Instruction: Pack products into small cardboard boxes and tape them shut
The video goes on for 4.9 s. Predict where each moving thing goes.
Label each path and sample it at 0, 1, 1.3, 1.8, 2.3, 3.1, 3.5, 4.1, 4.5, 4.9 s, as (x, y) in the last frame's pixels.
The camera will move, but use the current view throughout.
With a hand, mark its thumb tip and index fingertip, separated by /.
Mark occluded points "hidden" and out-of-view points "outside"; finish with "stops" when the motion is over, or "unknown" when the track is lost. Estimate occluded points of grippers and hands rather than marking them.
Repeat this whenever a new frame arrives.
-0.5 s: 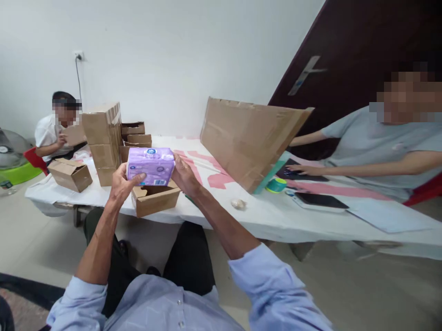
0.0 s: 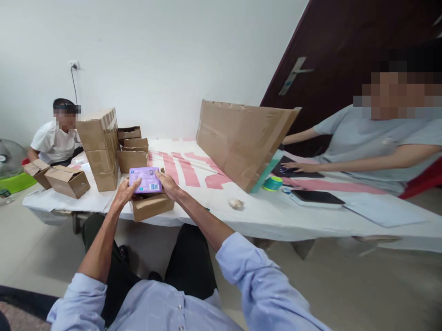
purple soft product pack: (146, 180) (150, 159) (147, 162) (120, 153) (134, 177) (132, 182) (135, 178) (137, 171) stops
small open cardboard box: (153, 203) (153, 203) (153, 203) (152, 195) (175, 198) (171, 198) (172, 198) (159, 185) (139, 181) (135, 173)
left hand: (142, 178)/(137, 188) (131, 156)/(138, 164) (137, 169)/(139, 159) (116, 162)/(107, 152) (131, 184)/(127, 175) (135, 192)/(132, 185) (135, 184)/(133, 180) (130, 209)/(130, 209) (145, 188)/(144, 194) (142, 182)/(138, 189)

